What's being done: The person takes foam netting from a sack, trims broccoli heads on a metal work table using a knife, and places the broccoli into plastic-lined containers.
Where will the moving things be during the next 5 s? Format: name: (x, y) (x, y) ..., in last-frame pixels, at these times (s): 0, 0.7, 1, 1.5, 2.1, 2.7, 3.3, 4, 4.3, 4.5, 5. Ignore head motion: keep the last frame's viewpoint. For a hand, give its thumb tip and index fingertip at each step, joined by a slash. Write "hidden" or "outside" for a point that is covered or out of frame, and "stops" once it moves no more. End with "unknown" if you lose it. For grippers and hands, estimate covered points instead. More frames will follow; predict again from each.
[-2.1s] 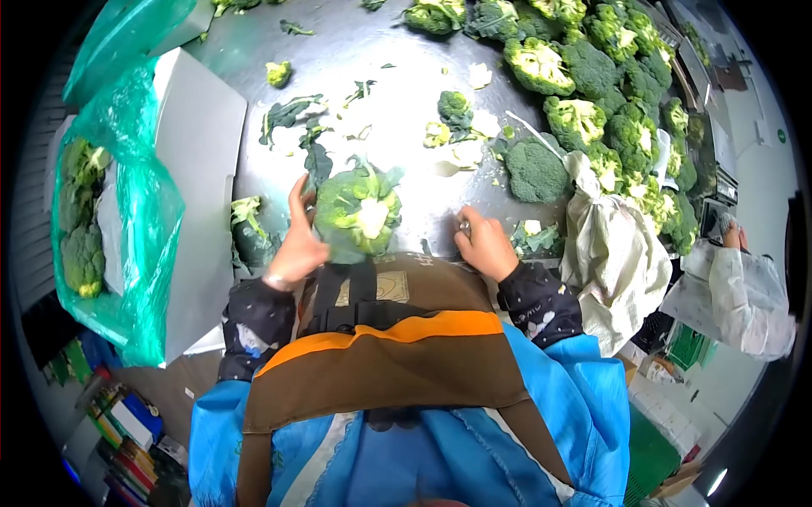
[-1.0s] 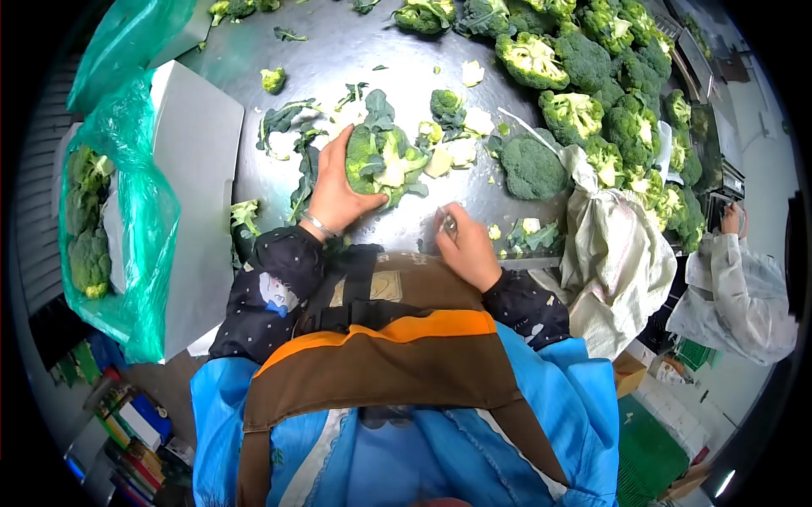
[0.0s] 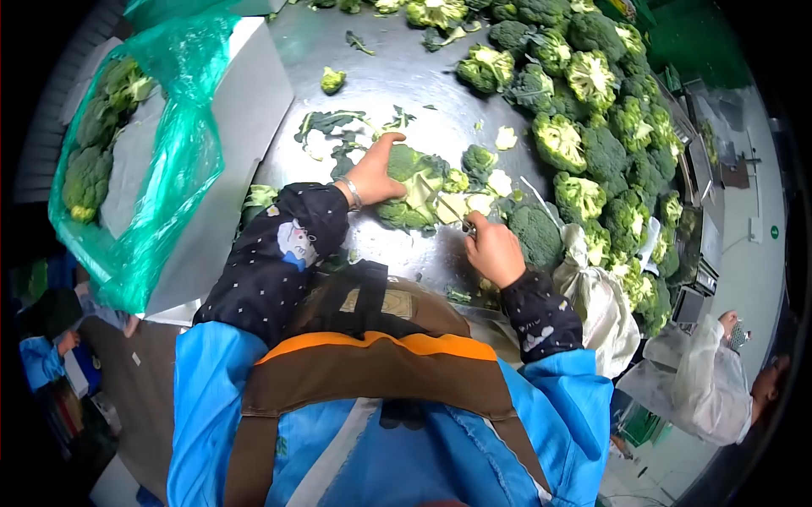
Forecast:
curved knife with wooden handle: (459, 218) (508, 226) (453, 251) (438, 247) (465, 261) (442, 250) (447, 264) (511, 235) (445, 233) (451, 196) (451, 265)
leafy broccoli head: (409, 188) (407, 193) (408, 208) (414, 210) (420, 215) (412, 209) (416, 226) (404, 223) (395, 235) (402, 228) (406, 225)
left hand: (399, 186)/(405, 136) (398, 201)/(380, 156) (394, 223)/(389, 160) (397, 222)/(403, 165) (404, 232)/(401, 175) (405, 231)/(381, 178) (417, 244)/(403, 181) (416, 238)/(378, 194) (388, 255)/(361, 204) (388, 262)/(367, 192) (400, 248)/(396, 182)
right hand: (470, 239)/(470, 225) (477, 246)/(478, 238) (451, 267)/(451, 261) (445, 264)/(449, 256) (468, 273)/(465, 266) (441, 260)/(443, 254) (450, 285)/(449, 285) (478, 256)/(480, 252) (435, 252)/(432, 245) (420, 231)/(430, 206) (457, 281)/(456, 268)

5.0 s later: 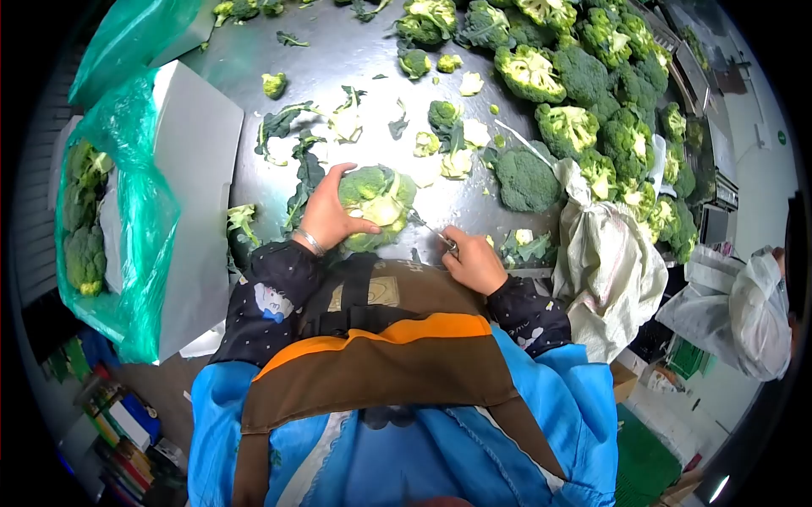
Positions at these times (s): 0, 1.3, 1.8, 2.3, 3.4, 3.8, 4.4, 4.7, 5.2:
curved knife with wooden handle: (438, 234) (441, 251) (454, 209) (438, 204) (398, 187) hidden hidden hidden (373, 167)
leafy broccoli head: (377, 205) (386, 218) (368, 216) (343, 187) (367, 187) (397, 172) (375, 174) (382, 171) (313, 232)
left hand: (377, 231)/(354, 165) (371, 243)/(365, 195) (366, 237)/(335, 200) (340, 206)/(312, 188) (374, 199)/(333, 159) (383, 193)/(335, 153) (355, 216)/(320, 176) (355, 226)/(321, 168) (239, 223)/(279, 202)
right hand: (448, 250)/(444, 236) (455, 263)/(449, 260) (444, 243)/(442, 238) (431, 239)/(433, 227) (415, 212)/(416, 200) (418, 220)/(422, 194) (422, 170)/(427, 140) (388, 204)/(385, 165) (350, 239)/(345, 184)

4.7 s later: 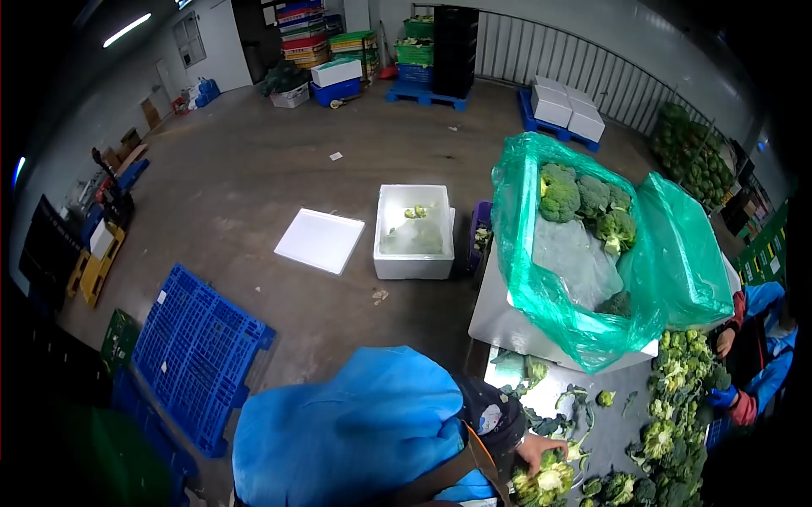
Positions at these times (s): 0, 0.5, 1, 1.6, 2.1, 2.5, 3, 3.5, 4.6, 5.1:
curved knife with wooden handle: hidden (570, 491) (559, 476) outside outside (528, 506) (532, 499) (533, 489) (568, 485) outside
leafy broccoli head: (543, 479) (515, 435) (519, 445) outside hidden hidden hidden hidden hidden hidden
broccoli head with yellow patch: (558, 198) (558, 198) (558, 198) (558, 198) (558, 198) (558, 198) (558, 185) (595, 210) (535, 453) (532, 438)
pale broccoli floret: hidden hidden hidden hidden hidden hidden hidden hidden (559, 477) (564, 506)
left hand: (534, 476)/(563, 450) (559, 402)/(559, 429) (555, 431)/(553, 450) (546, 470)/(547, 467) (519, 465)/(534, 462) (596, 294)/(616, 283) (570, 211)/(577, 213) (598, 214)/(605, 180) (550, 454)/(542, 423) (551, 430)/(541, 416)
right hand: (520, 481)/(544, 479) (540, 481)/(561, 473) (526, 481)/(556, 472) outside outside (527, 496)/(531, 494) (520, 489)/(523, 489) (518, 480)/(521, 480) (540, 472)/(556, 471) (549, 503)/(549, 501)

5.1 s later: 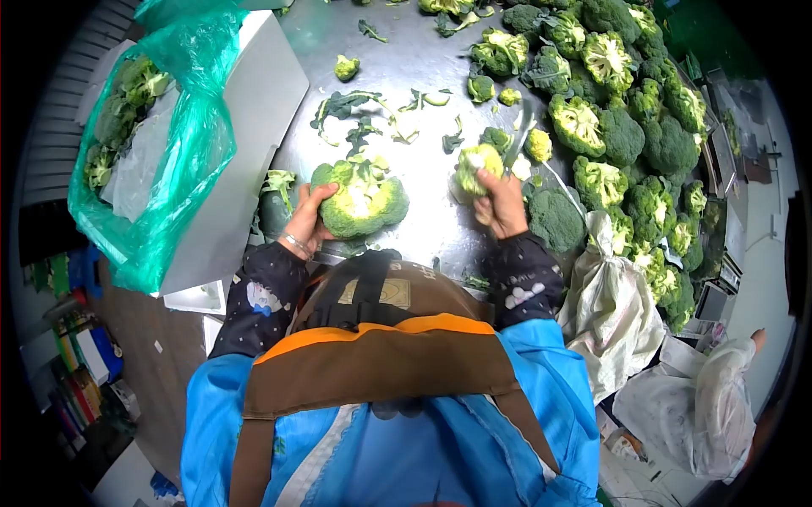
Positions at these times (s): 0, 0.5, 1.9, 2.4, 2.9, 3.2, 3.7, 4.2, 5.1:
curved knife with wooden handle: (516, 146) (415, 216) (418, 211) (458, 210) (453, 145) (424, 228) (410, 216) (423, 174) (466, 160)
broccoli head with yellow patch: (360, 196) (371, 187) (377, 179) (354, 188) (380, 200) (371, 182) (363, 168) (368, 190) (382, 199)
pale broccoli floret: (478, 167) (415, 238) stops
left hand: (337, 183)/(329, 183) (378, 215)/(334, 172) (368, 201)/(373, 156) (327, 220)/(312, 163) (365, 214)/(377, 156) (358, 194)/(366, 153) (347, 188)/(349, 151) (337, 196)/(350, 172) (365, 223)/(350, 155)
right hand: (473, 176)/(473, 170) (436, 245)/(437, 226) (448, 229)/(451, 223) (450, 242)/(453, 224) (422, 205)/(429, 165) (451, 253)/(445, 241) (433, 241)/(433, 236) (419, 215)/(416, 183) (427, 202)/(435, 171)

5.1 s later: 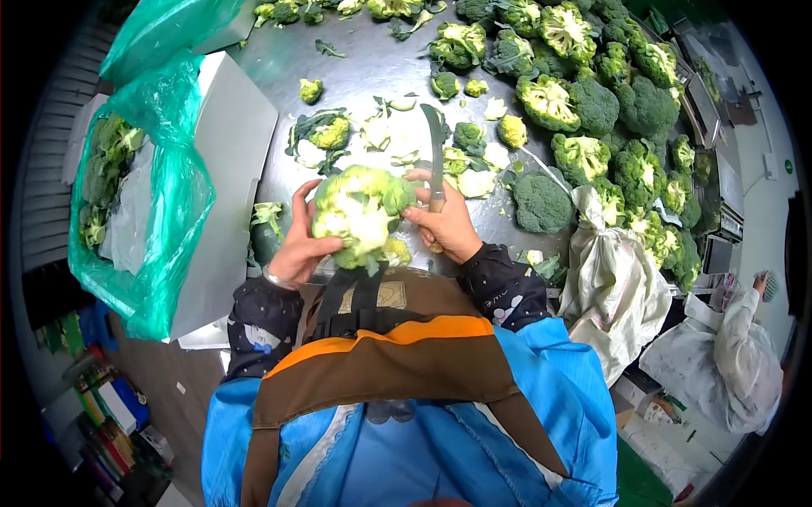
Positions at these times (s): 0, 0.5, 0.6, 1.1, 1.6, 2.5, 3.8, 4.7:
curved knife with wooden handle: (436, 162) (425, 239) (428, 242) (412, 225) (432, 230) (472, 227) (494, 104) (515, 187)
broccoli head with yellow patch: (362, 215) (367, 211) (366, 211) (366, 211) (351, 217) (351, 242) hidden hidden
bunch of broccoli florets: hidden hidden hidden hidden hidden hidden (485, 126) (496, 218)
left hand: (348, 242)/(324, 179) (358, 221)/(336, 187) (359, 220)/(336, 187) (358, 219)/(337, 185) (343, 225)/(320, 204) (336, 261)/(320, 217) (384, 227)/(375, 209) (329, 140)/(325, 103)
right hand: (405, 211)/(409, 178) (443, 259)/(435, 249) (443, 257)/(436, 250) (441, 249)/(439, 244) (440, 251)/(436, 243) (477, 229)/(473, 216) (480, 134)/(503, 109) (520, 217)/(480, 198)

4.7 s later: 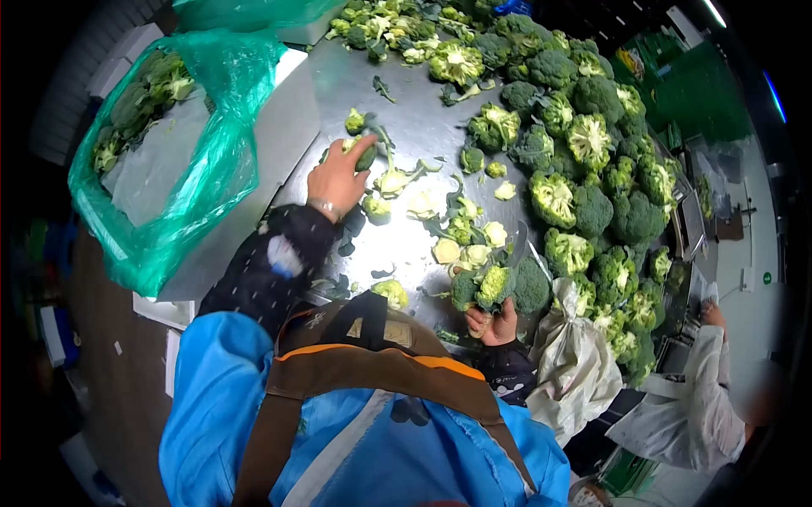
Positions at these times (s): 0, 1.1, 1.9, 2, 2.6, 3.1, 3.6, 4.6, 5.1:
curved knife with wooden handle: (510, 266) (433, 308) (147, 343) (127, 328) (248, 329) (331, 316) (363, 283) (479, 263) (515, 259)
dark green broccoli head: hidden hidden (222, 116) (222, 116) (222, 116) (222, 116) (264, 143) (383, 223) (440, 241)
green plastic liner bag: (171, 158) (171, 158) (171, 158) (171, 158) (171, 158) (171, 158) (171, 158) (212, 157) (247, 162)
pale broccoli floret: (390, 295) (382, 299) (152, 372) (124, 351) hidden hidden hidden hidden hidden
bunch of broccoli florets: (482, 288) (399, 287) (191, 349) (157, 326) (130, 300) hidden hidden hidden hidden
left hand: (367, 176)/(376, 143) (400, 270)/(380, 249) (138, 358)/(138, 355) (112, 344)/(119, 346) (208, 370)/(209, 370) (92, 247)/(90, 232) (241, 106)/(231, 60) (365, 241)/(366, 183) (448, 319)/(475, 296)
right hand: (508, 291)/(477, 268) (432, 295)/(415, 300) (147, 358)/(157, 357) (121, 334)/(130, 334) (255, 349)/(257, 342) (332, 331)/(335, 313) (364, 311)/(373, 298) (452, 282)/(454, 275) (483, 271)/(493, 257)

